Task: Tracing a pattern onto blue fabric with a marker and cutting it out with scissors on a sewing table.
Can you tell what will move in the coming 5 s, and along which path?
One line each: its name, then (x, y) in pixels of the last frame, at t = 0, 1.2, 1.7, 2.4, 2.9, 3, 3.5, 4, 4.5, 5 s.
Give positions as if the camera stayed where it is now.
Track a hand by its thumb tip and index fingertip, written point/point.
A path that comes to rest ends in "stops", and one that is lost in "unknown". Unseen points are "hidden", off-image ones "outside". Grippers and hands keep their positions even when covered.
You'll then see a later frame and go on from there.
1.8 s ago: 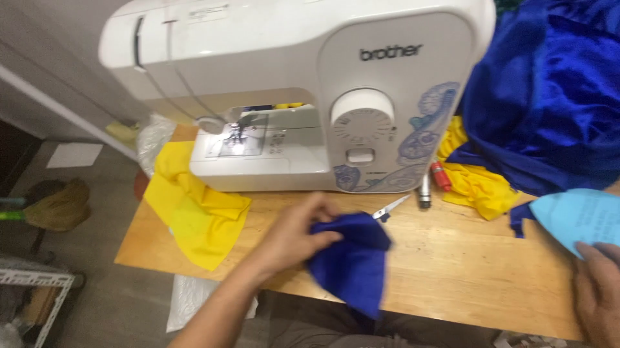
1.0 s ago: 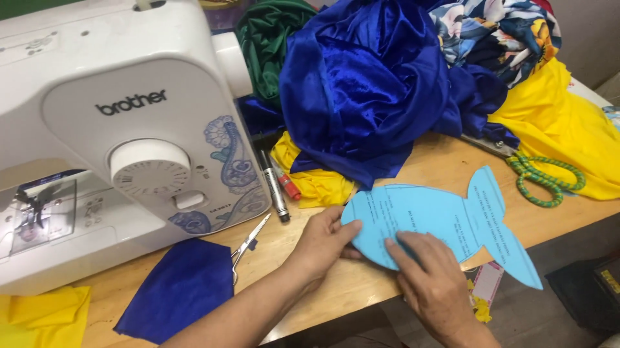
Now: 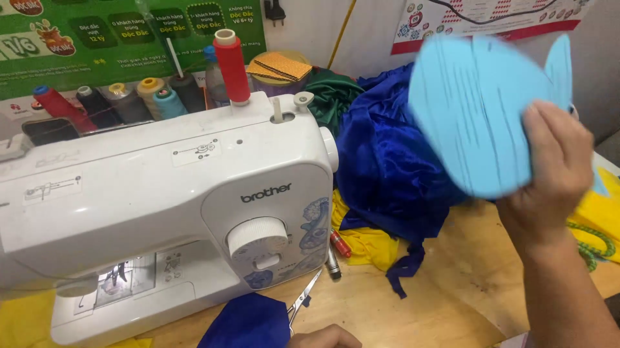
light blue fish-shaped paper pattern: (494, 116) (369, 104) stops
large blue satin fabric: (392, 164) (410, 147) (412, 154) (412, 166) (413, 165) (405, 162) (416, 166) (415, 167) (422, 162) (422, 162)
bent blue fabric strip: hidden hidden hidden hidden hidden hidden (447, 251) (430, 285) (441, 300) (492, 268)
left hand: (360, 339)/(356, 338) (392, 302)/(401, 296) (392, 323)/(386, 329) (410, 273)/(412, 269) (450, 288)/(451, 285) (426, 269)/(423, 271) (393, 264)/(384, 264) (374, 295)/(374, 278) (371, 312)/(386, 300) (410, 259)/(414, 250)
right hand: (502, 140)/(531, 109) (440, 248)/(441, 244) (436, 280)/(429, 260) (461, 291)/(463, 291) (438, 245)/(429, 232) (445, 248)/(440, 240) (472, 242)/(479, 232) (493, 241)/(490, 229) (421, 292)/(416, 281) (433, 275)/(437, 275)

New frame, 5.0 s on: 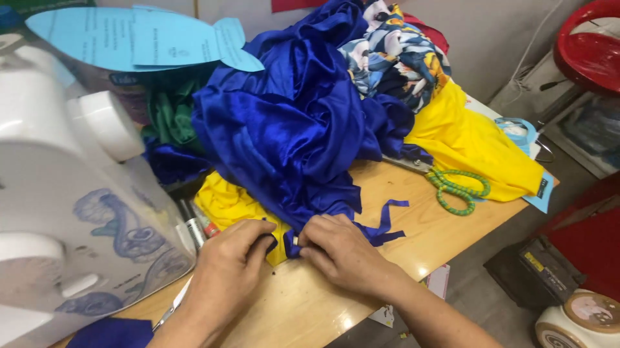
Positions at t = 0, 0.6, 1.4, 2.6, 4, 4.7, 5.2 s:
large blue satin fabric: (286, 121) (284, 128) (286, 132) (281, 146) (284, 138) (286, 132) (285, 132)
bent blue fabric strip: (289, 242) (282, 273) stops
left hand: (271, 240)/(275, 229) (294, 225)/(300, 192) (318, 259)/(319, 244) (254, 269)/(262, 275) (334, 176)/(333, 181) (268, 197)/(284, 206) (273, 237)/(273, 247)
right hand: (303, 251)/(306, 250) (350, 204)/(356, 206) (352, 245)/(353, 235) (364, 315)/(340, 269) (391, 286)/(384, 276) (412, 165)/(409, 157) (310, 262)/(302, 233)

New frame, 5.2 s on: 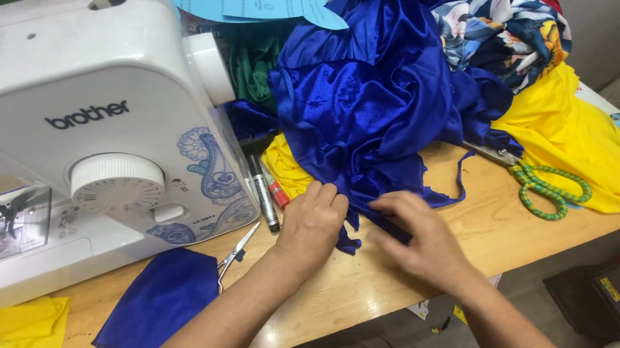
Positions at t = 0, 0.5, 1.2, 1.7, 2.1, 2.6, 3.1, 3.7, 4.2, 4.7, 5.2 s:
large blue satin fabric: (366, 97) (358, 103) (364, 94) (373, 93) (379, 74) (378, 84) (376, 52) (348, 113) stops
rectangular blue satin piece: hidden hidden hidden hidden hidden (274, 86) (394, 185) (340, 290) (299, 301) (284, 289) (298, 299)
thin pointed blue fabric strip: hidden (315, 242) (324, 229) (302, 209) stops
left hand: (335, 204)/(334, 214) (318, 219)/(328, 210) (315, 223)/(309, 212) (351, 210)/(349, 200) (360, 231)/(355, 228) (357, 208)/(368, 162) (364, 144)/(375, 113) (313, 306)/(319, 278) (252, 284)/(255, 262) (277, 331)/(269, 314) outside
right hand: (372, 235)/(368, 205) (362, 223)/(356, 214) (399, 202)/(403, 199) (404, 237)/(423, 227) (299, 139)/(292, 138) (304, 53)/(317, 56) (434, 125)/(431, 126) (370, 222)/(374, 223) (351, 260)/(335, 260) (346, 315)/(330, 292) (370, 272)/(375, 271)

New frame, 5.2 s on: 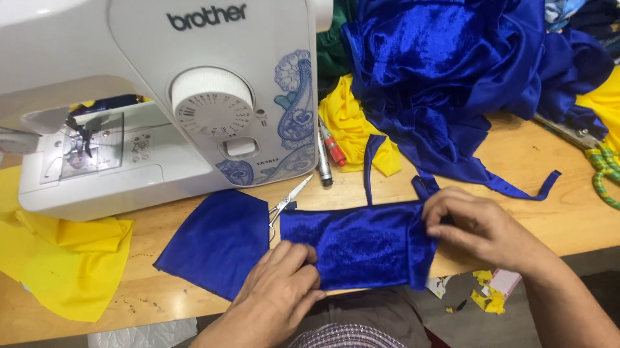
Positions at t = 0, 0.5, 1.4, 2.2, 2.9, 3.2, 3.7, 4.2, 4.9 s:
rectangular blue satin piece: (356, 246) (375, 240) (367, 245) (356, 261) (360, 259) (376, 251) stops
silver marker with black cap: (324, 159) (324, 159) (324, 159) (324, 159) (324, 159) (321, 145) (352, 141) (377, 206) (392, 212)
left hand: (326, 293)/(311, 289) (392, 296)/(389, 279) (307, 229)/(312, 218) (308, 220)/(304, 183) (317, 282)/(310, 268) (334, 261)/(330, 246) (325, 272)/(322, 241) (339, 223)/(334, 192) (312, 301)/(301, 286)
right hand: (429, 232)/(433, 232) (437, 222)/(432, 210) (415, 227)/(408, 196) (319, 234)/(320, 210) (321, 225)/(323, 220) (314, 188)/(320, 176) (372, 160)/(369, 150) (417, 209)/(412, 193) (387, 208)/(382, 206)

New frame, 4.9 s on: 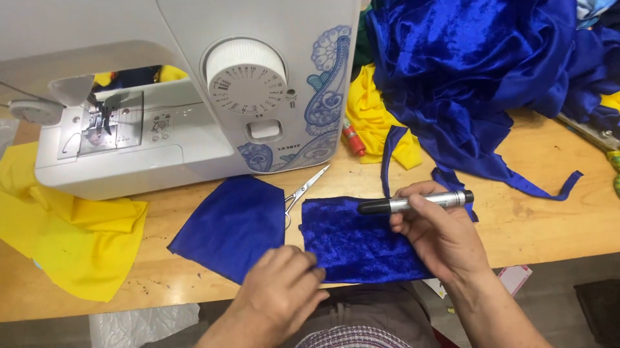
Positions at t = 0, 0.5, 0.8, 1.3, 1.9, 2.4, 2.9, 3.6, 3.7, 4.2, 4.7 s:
large blue satin fabric: (470, 63) (470, 63) (470, 63) (470, 63) (470, 63) (479, 35) (487, 41) (484, 42) (482, 43) (472, 45) (484, 44)
rectangular blue satin piece: (360, 242) (360, 242) (379, 235) (383, 228) (510, 80) (441, 76) (384, 86) stops
silver marker with black cap: (417, 203) (438, 200) (422, 248) (435, 228) outside (573, 160) (579, 191) (601, 196) (610, 196) (577, 147) (612, 186)
left hand: (331, 289)/(321, 273) (312, 254)/(298, 254) (312, 217)/(304, 217) (317, 218)/(338, 206) (526, 27)/(518, 23) (472, 49)/(477, 62) (491, 160)/(488, 151) (463, 109)/(472, 95) (441, 113)/(451, 108) (445, 165)/(455, 148) (494, 173)/(475, 146)
right hand: (411, 198)/(404, 197) (429, 206)/(422, 187) (406, 273)/(402, 267) (394, 272)/(410, 260) outside (523, 192)/(539, 181) (529, 215)/(549, 210) (549, 219)/(573, 217) (555, 219)/(581, 215) (523, 154)/(550, 148) (550, 197)/(594, 195)

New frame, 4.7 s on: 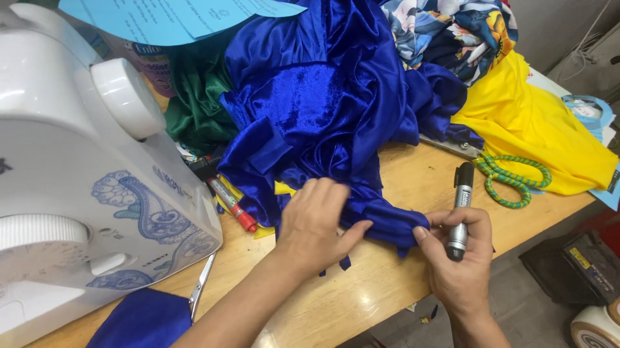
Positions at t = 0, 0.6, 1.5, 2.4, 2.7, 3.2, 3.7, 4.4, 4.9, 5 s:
large blue satin fabric: (325, 106) (312, 144) (307, 161) (325, 117) (337, 98) (322, 87) (327, 70) (307, 105) stops
rectangular blue satin piece: (252, 166) (252, 166) (252, 166) (252, 166) (267, 206) (270, 272) (279, 276) (296, 270) (286, 286) (285, 285)
silver marker with black cap: (460, 211) (400, 268) (438, 241) (443, 184) (512, 125) (327, 167) (305, 131) (353, 208) (359, 238) (343, 239)
left hand: (369, 221)/(343, 202) (270, 313)/(275, 312) (308, 347)/(313, 345) (287, 232)/(285, 237) (257, 233)/(265, 237) (263, 287)/(267, 275) (277, 250)/(271, 252) (265, 258)/(263, 247) (284, 296)/(277, 297) (292, 303)/(282, 302)
right hand: (420, 231)/(449, 223) (373, 306)/(387, 301) (420, 280)/(423, 271) (407, 221)/(433, 195) (455, 135)/(488, 135) (325, 215)/(320, 202) (325, 172)/(300, 156) (323, 236)/(340, 211) (325, 271)/(344, 258) (317, 294)/(328, 257)

